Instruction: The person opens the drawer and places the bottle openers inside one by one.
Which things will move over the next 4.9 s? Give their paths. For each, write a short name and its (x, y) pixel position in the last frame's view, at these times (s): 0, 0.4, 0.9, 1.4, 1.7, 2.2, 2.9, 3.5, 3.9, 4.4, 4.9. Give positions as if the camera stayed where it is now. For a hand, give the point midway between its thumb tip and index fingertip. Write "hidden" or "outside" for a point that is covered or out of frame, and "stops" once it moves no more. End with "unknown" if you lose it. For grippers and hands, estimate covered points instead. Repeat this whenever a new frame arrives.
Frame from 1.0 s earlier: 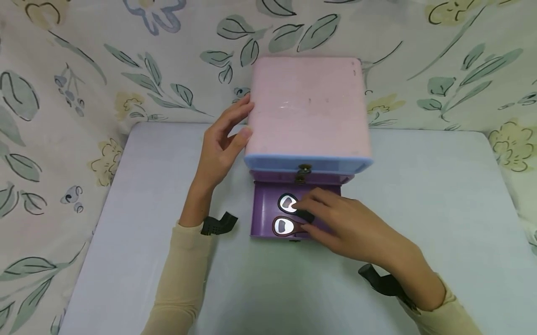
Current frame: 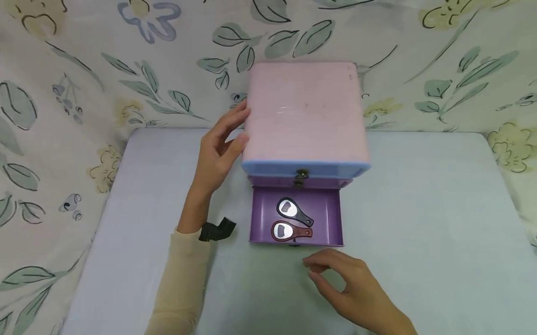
purple plastic drawer: (296, 219) (296, 219) (296, 219) (296, 219) (296, 219) (294, 218) (294, 215) (297, 208) (294, 203) (296, 198) (295, 193)
black bottle opener: (294, 212) (294, 212) (294, 212) (294, 212) (294, 212) (294, 212) (292, 206) (295, 199) (294, 194) hidden hidden
right hand: (305, 274) (297, 275) (302, 265) (301, 263) (296, 260) (288, 257) (288, 248) (291, 236) (288, 225) (291, 213) (291, 203)

